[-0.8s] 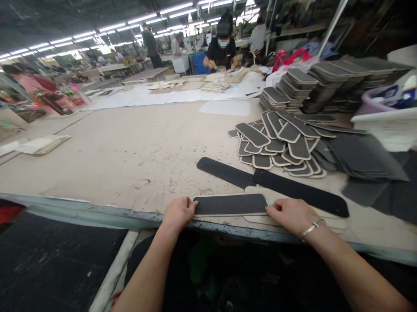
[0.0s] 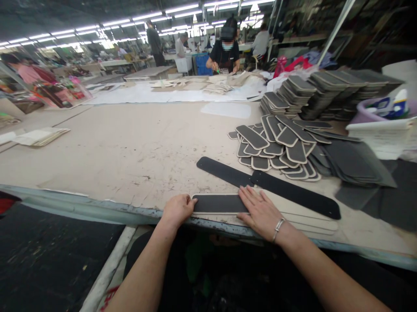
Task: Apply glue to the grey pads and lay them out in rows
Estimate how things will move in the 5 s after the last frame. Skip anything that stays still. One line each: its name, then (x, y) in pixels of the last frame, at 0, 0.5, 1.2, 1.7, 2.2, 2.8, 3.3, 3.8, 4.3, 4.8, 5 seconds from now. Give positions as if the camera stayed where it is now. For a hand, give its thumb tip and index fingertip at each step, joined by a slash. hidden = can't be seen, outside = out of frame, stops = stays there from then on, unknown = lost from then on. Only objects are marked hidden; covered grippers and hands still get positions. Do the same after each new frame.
grey pad with beige border: (225, 204) (233, 204) (229, 203) (232, 211) (234, 202) (242, 213) (244, 217) (246, 215) (244, 219) (245, 221) (247, 222)
left hand: (196, 199)/(190, 207) (225, 208)/(221, 189) (213, 205)/(211, 193) (178, 171)/(188, 172) (199, 175)/(215, 175) (246, 196)/(243, 189) (250, 199)/(245, 191) (248, 195)/(244, 189) (242, 192)/(238, 189) stops
right hand: (237, 213)/(238, 191) (245, 211)/(247, 189) (248, 207)/(248, 192) (252, 206)/(248, 208) (248, 208)/(241, 208) (244, 204)/(254, 214) (245, 205)/(247, 216) (247, 201)/(244, 208) (245, 205)/(247, 217) (245, 203)/(246, 213) (246, 202)/(244, 210)

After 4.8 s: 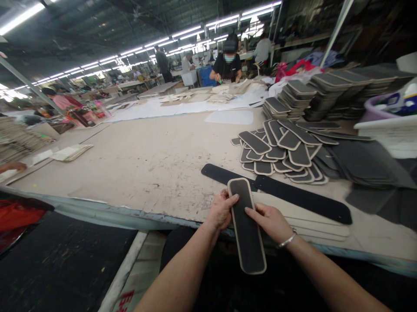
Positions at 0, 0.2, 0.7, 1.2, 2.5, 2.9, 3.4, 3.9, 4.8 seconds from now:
grey pad with beige border: (246, 225) (249, 227) (246, 232) (246, 226) (234, 205) (230, 205) (227, 203) (225, 207) (238, 198)
left hand: (242, 196)/(241, 191) (240, 195)/(240, 192) (243, 197)/(237, 196) (233, 188)/(227, 191) (234, 191)/(231, 188) (231, 190)/(227, 188) (221, 183)/(224, 184) (207, 186)/(201, 180) (237, 214)/(234, 196)
right hand: (246, 208)/(248, 218) (247, 207)/(247, 216) (247, 205)/(247, 212) (242, 215)/(249, 223) (244, 213)/(258, 228) (243, 213)/(254, 228) (244, 213)/(253, 228) (247, 218)/(259, 229) (255, 211)/(258, 193)

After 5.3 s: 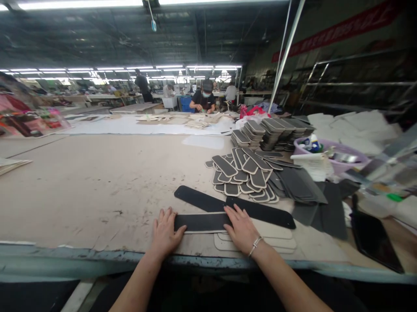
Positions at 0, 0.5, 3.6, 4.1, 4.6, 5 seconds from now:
grey pad with beige border: (201, 223) (204, 228) hidden hidden (274, 173) (274, 173)
notched grey pad: hidden hidden hidden hidden outside (186, 224)
beige backing piece: hidden hidden hidden hidden (191, 231) (211, 224)
right hand: (227, 225)/(224, 211) (222, 234)/(222, 209) unknown

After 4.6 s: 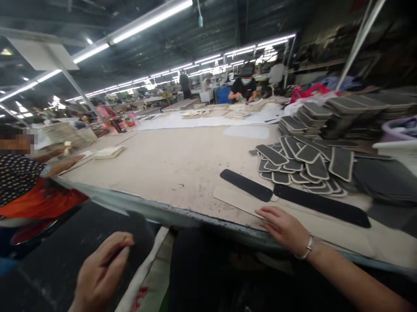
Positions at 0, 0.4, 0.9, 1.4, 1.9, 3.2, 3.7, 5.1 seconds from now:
notched grey pad: (166, 287) (254, 187) (259, 195) (246, 196) (247, 200) stops
beige backing piece: (244, 203) (263, 201) (254, 199) (246, 196) stops
left hand: (126, 250)/(129, 247) (234, 175)/(234, 181) (231, 178)/(228, 183) (223, 181)/(219, 184) (223, 190)/(217, 189) (218, 190)/(216, 189) stops
right hand: (264, 222)/(255, 212) (279, 210)/(270, 205) (298, 199)/(293, 198) (275, 202)/(274, 202) (274, 204)/(277, 204) stops

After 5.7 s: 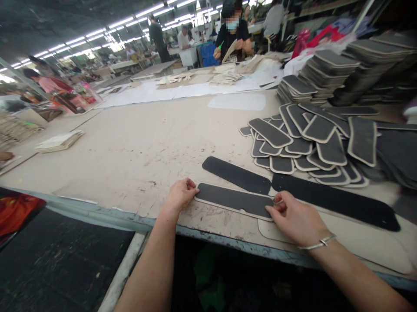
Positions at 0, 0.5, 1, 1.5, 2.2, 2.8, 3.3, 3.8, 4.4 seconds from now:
notched grey pad: (234, 199) (234, 200) (240, 203) (234, 201) (235, 203) (230, 204) (228, 205) (235, 201) (295, 244)
beige backing piece: (234, 201) (234, 201) (234, 201) (234, 201) (234, 201) (234, 201) (232, 211) (249, 208) (346, 271)
left hand: (197, 190)/(194, 189) (197, 191)/(195, 187) (235, 208)/(235, 188) (231, 204)/(226, 187) (224, 201)/(221, 182) (205, 211)/(200, 189) (202, 206)/(201, 190) (217, 204)/(212, 182) (286, 245)/(274, 241)
right hand: (269, 206)/(275, 204) (269, 208)/(264, 204) (269, 211)/(263, 205) (268, 206)/(271, 198) (265, 208)/(271, 198) (265, 206)/(269, 196) (265, 211)/(269, 205) (279, 197)/(276, 198) (322, 191)/(322, 208)

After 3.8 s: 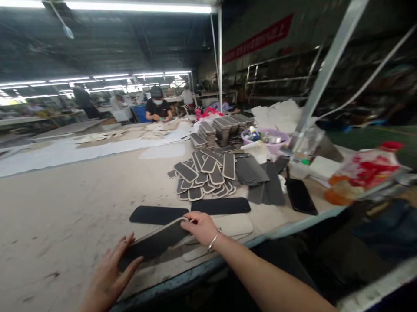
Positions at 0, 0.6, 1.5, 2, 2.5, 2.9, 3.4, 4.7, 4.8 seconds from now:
notched grey pad: (155, 243) (193, 254) (177, 266) (176, 273) (171, 270) (170, 272) (163, 271) (186, 242) (187, 241)
beige backing piece: (155, 243) (201, 254) (158, 277) (148, 297) (138, 300) (138, 298) (135, 295) (176, 250) (177, 249)
left hand: (141, 255)/(137, 234) (185, 258)/(186, 261) (172, 248)/(179, 242) (169, 254)/(176, 246) (165, 248)/(171, 242) (154, 248)/(161, 244) (153, 245)/(154, 246) (153, 253)/(151, 254) (153, 253)/(152, 255)
right hand: (183, 223)/(183, 224) (200, 209)/(206, 219) (181, 244)/(191, 250) (181, 249)/(189, 254) unknown

